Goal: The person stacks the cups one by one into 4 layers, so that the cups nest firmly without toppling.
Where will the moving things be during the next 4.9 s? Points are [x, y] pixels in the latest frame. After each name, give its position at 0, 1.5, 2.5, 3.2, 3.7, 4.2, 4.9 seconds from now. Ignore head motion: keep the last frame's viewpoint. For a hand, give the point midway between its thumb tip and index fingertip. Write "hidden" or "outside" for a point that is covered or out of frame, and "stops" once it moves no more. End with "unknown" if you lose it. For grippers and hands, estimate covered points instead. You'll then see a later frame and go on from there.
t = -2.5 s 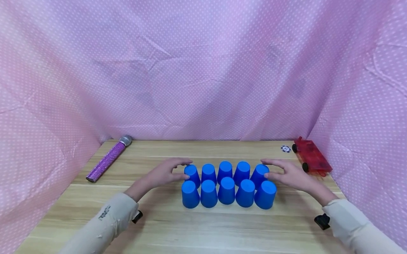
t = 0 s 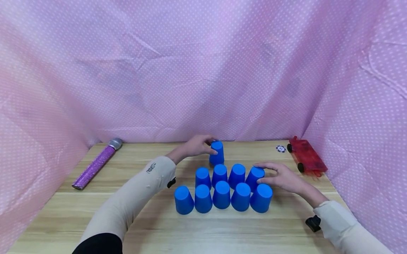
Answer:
blue plastic cup: [255, 178] [255, 178] [255, 178] [255, 178] [255, 175] [252, 164] [238, 155]
left hand: [217, 147] [218, 149] [201, 171] [203, 175] stops

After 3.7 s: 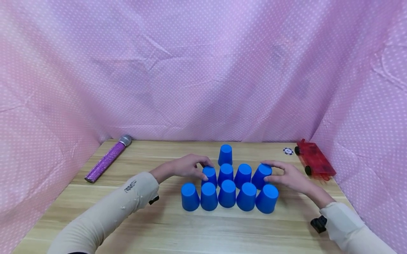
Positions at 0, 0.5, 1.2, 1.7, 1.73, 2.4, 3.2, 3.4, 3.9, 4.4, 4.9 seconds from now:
blue plastic cup: [261, 176] [258, 164] [244, 155] [243, 155] stops
right hand: [264, 171] [259, 158] [245, 149] [243, 150] [243, 150] [242, 151] [244, 150] [248, 149] [250, 165] [245, 173] [243, 173]

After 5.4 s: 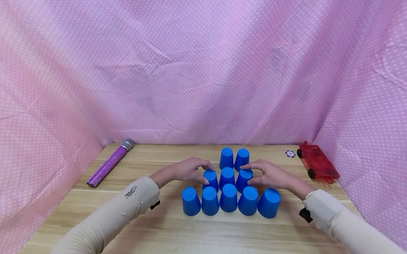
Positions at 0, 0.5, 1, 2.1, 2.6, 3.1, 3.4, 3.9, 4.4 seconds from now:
blue plastic cup: [211, 179] [209, 170] [210, 162] [212, 160] [213, 160] [214, 160] [215, 160] stops
left hand: [210, 178] [209, 163] [210, 155] stops

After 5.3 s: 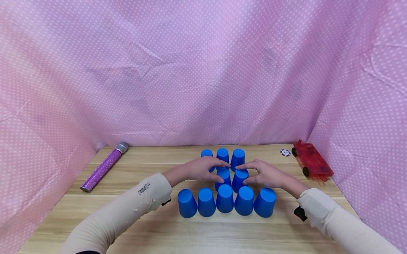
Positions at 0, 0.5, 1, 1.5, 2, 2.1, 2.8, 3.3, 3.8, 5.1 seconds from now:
blue plastic cup: [240, 179] [240, 179] [240, 179] [240, 179] [240, 179] [240, 178] [249, 175] [254, 172] [256, 169] [253, 164]
right hand: [239, 176] [240, 176] [240, 176] [240, 176] [240, 175] [240, 175] [250, 168] [255, 165] [258, 162] [255, 157]

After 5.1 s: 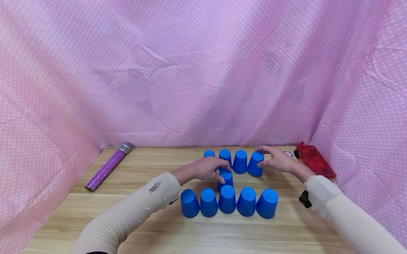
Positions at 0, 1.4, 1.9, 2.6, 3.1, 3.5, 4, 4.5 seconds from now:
blue plastic cup: [226, 179] [226, 179] [226, 179] [226, 178] [226, 173] [222, 156] [216, 147] [216, 145]
right hand: [257, 158] [265, 155] [269, 188] [267, 200] stops

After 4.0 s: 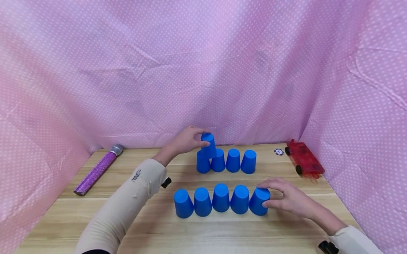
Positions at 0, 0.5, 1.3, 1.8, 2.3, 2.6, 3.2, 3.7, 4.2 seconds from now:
left hand: [208, 139] [209, 137] [210, 137] [201, 135] [190, 169] [190, 183] [188, 197] [185, 199] [183, 201]

